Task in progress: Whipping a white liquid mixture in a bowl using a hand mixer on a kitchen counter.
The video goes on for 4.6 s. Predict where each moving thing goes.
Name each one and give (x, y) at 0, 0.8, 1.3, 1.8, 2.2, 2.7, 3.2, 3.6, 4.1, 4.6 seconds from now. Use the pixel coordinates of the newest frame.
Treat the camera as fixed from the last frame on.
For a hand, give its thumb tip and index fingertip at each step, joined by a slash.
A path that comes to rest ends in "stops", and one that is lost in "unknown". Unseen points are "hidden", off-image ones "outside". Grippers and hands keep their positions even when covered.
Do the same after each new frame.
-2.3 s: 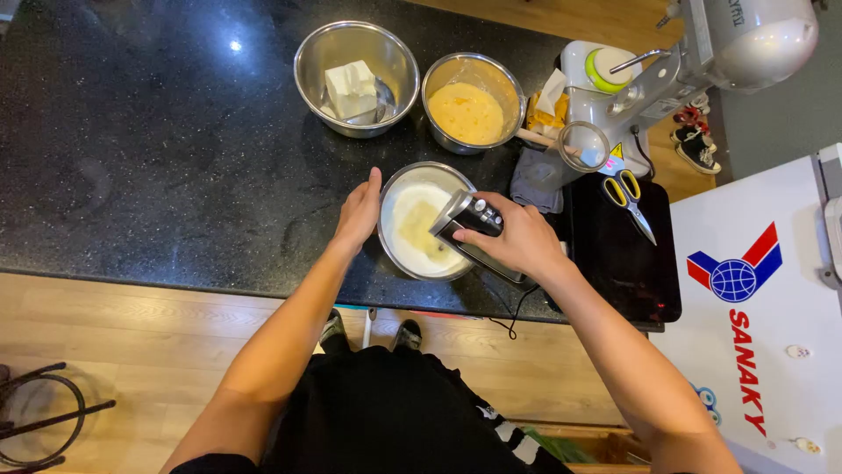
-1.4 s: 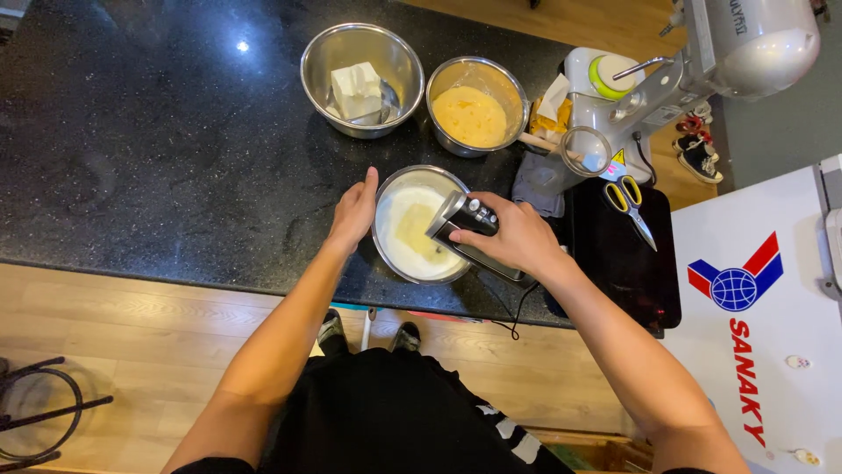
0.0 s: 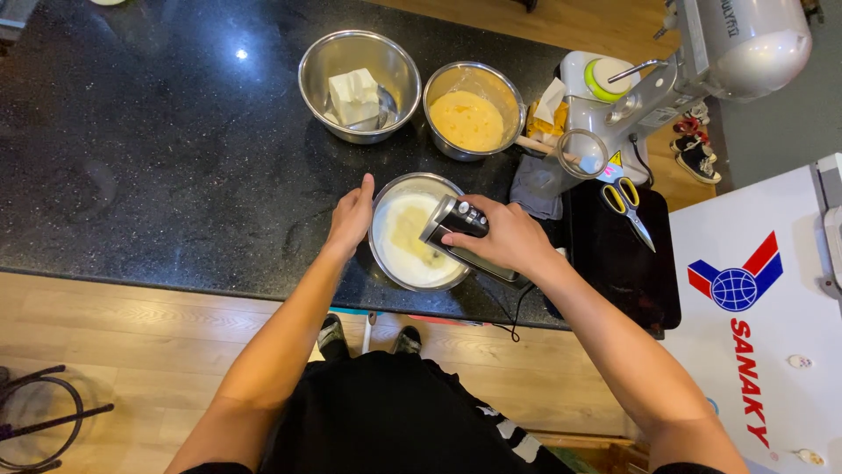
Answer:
black and silver hand mixer: (466, 236) (456, 231) (457, 230) (448, 238) (413, 230) (429, 233) (428, 224) stops
left hand: (368, 176)/(372, 210) (367, 177)/(372, 208) (366, 176)/(372, 207) (357, 186)/(358, 211) (339, 168)/(360, 178) (398, 178)/(421, 193) (396, 171)/(415, 185) stops
right hand: (444, 243)/(462, 201) (433, 241)/(450, 200) (434, 239)/(450, 196) (426, 241)/(441, 207) (389, 227)/(409, 192) (410, 233)/(426, 195) (405, 231)/(419, 185) stops

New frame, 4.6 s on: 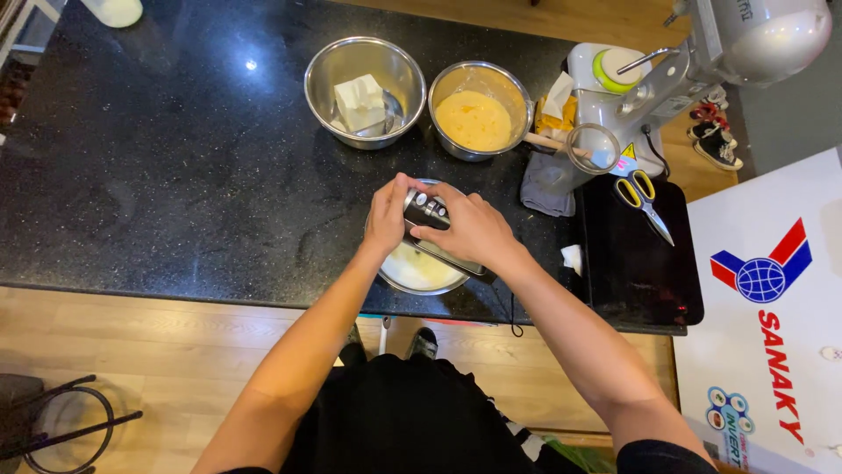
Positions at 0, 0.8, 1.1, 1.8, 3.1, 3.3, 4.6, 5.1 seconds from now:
black and silver hand mixer: (438, 226) (431, 206) (448, 201) (479, 222) (426, 210) (428, 205) (441, 211) (433, 208)
left hand: (402, 176)/(422, 191) (390, 157)/(408, 171) (407, 155)/(426, 166) (445, 175)/(461, 187) (388, 176)/(400, 176) (428, 210)/(406, 167) (421, 212)/(399, 176) (417, 209)/(396, 176)
right hand: (414, 235)/(428, 192) (403, 220)/(416, 173) (422, 215)/(435, 168) (454, 236)/(469, 190) (399, 225)/(409, 183) (424, 217)/(414, 176) (514, 375)/(519, 369) unknown

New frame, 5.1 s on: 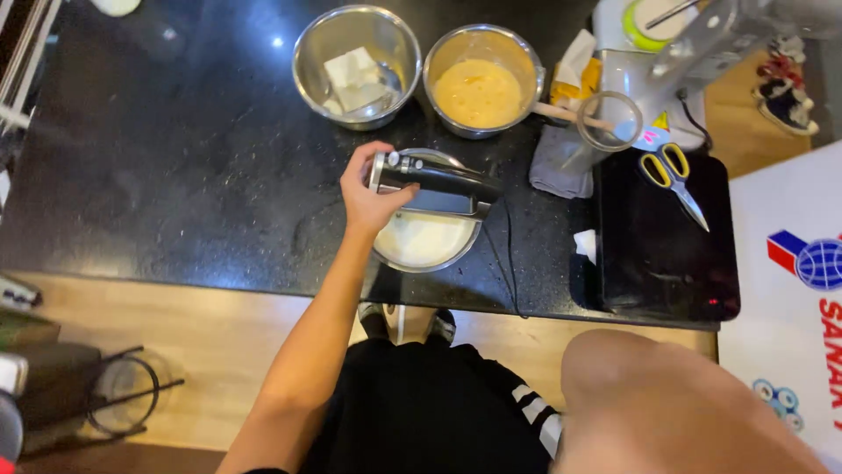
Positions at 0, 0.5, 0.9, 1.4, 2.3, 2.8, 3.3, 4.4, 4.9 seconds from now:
black and silver hand mixer: (434, 186) (429, 191) (416, 184) (430, 195) (437, 202) (413, 204) (410, 201) (447, 212) (430, 217)
left hand: (417, 188)/(393, 152) (416, 191)/(392, 153) (419, 191)/(395, 153) (425, 196)/(404, 156) (436, 205)/(416, 163) (412, 207)/(390, 166) (409, 202)/(386, 162) (441, 216)/(421, 166) (250, 198)/(316, 151)

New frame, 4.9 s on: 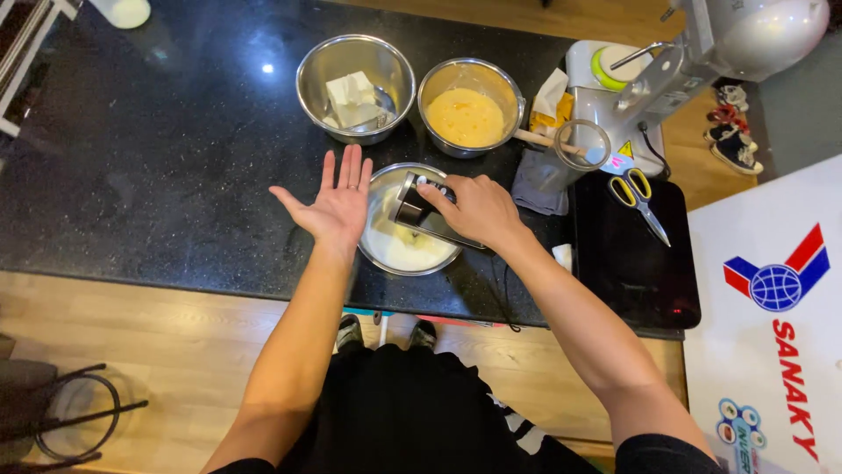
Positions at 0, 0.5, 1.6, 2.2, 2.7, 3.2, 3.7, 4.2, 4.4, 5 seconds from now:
black and silver hand mixer: (437, 212) (427, 211) (416, 209) (418, 202) (421, 202) (413, 205) (413, 208) (424, 216) (420, 215) (402, 213)
left hand: (266, 188)/(331, 151) (325, 189)/(338, 170) (380, 183)/(394, 169) (386, 168)/(396, 164) (394, 169)/(403, 166) (385, 171)/(394, 168) (384, 173)/(393, 170) (402, 183)/(410, 179) (395, 182)/(404, 177) (378, 178)/(386, 175)
right hand: (421, 191)/(445, 198) (412, 190)/(438, 198) (389, 191)/(419, 199) (390, 182)/(414, 186) (398, 182)/(423, 185) (388, 181)/(403, 180) (387, 183)/(404, 185) (402, 192)/(426, 199) (396, 191)/(423, 200) (379, 187)/(408, 197)

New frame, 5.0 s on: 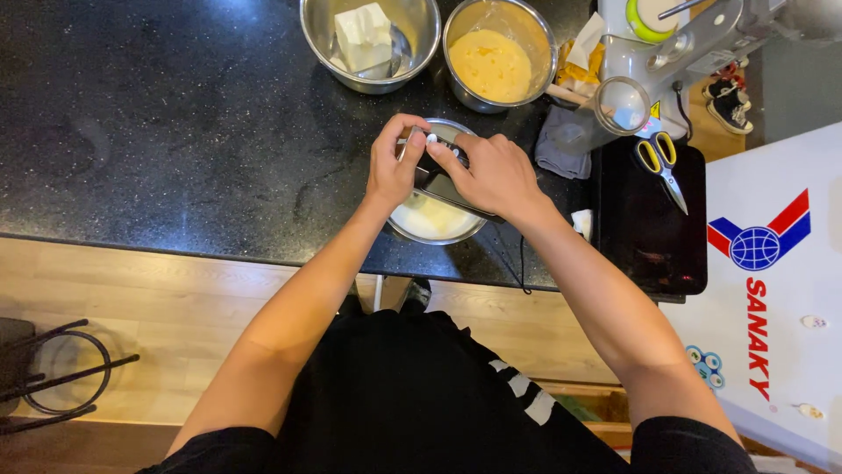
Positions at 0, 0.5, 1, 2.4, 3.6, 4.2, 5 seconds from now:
black and silver hand mixer: (450, 176) (474, 188) (443, 181) (473, 194) (465, 159) (491, 179) (464, 197)
left hand: (424, 135)/(426, 129) (452, 147)/(455, 140) (417, 140)/(420, 133) (446, 155)/(449, 149) (440, 118)/(443, 110) (472, 141)/(473, 135) (436, 145)/(442, 143)
right hand: (433, 149)/(456, 158) (459, 162)/(483, 171) (426, 155)/(454, 165) (455, 171)/(481, 181) (448, 135)/(476, 142) (479, 157)/(507, 173) (440, 169)/(466, 194)

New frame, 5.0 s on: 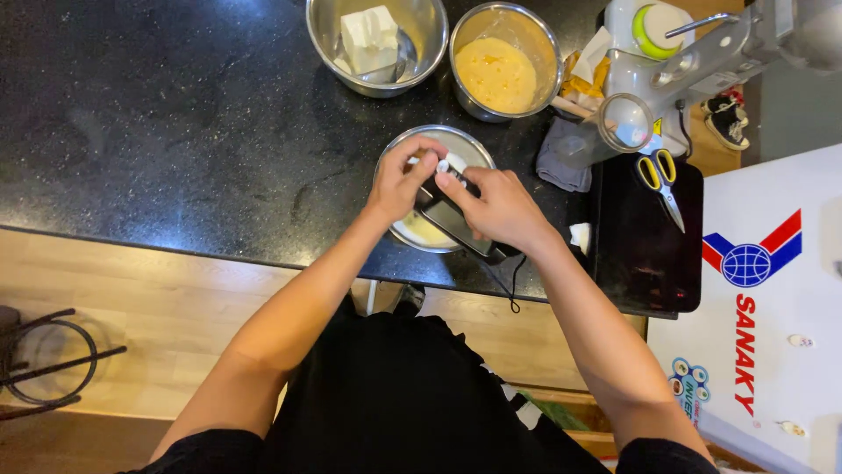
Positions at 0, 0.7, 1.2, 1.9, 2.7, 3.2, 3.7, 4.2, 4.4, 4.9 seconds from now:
black and silver hand mixer: (460, 211) (474, 192) (489, 206) (486, 204) stops
left hand: (435, 158)/(440, 155) (375, 146)/(381, 175) (387, 129)/(392, 169) (378, 130)/(386, 169) (375, 131)/(387, 167) (381, 132)/(385, 171) stops
right hand: (439, 183)/(462, 208) (460, 192)/(487, 155) (482, 193)/(493, 167) (491, 179)/(489, 164) (483, 178)/(483, 166) (484, 175)/(483, 166) (484, 173)/(484, 167) (489, 169)/(485, 172) (490, 167)/(487, 174) (466, 209)/(477, 148)

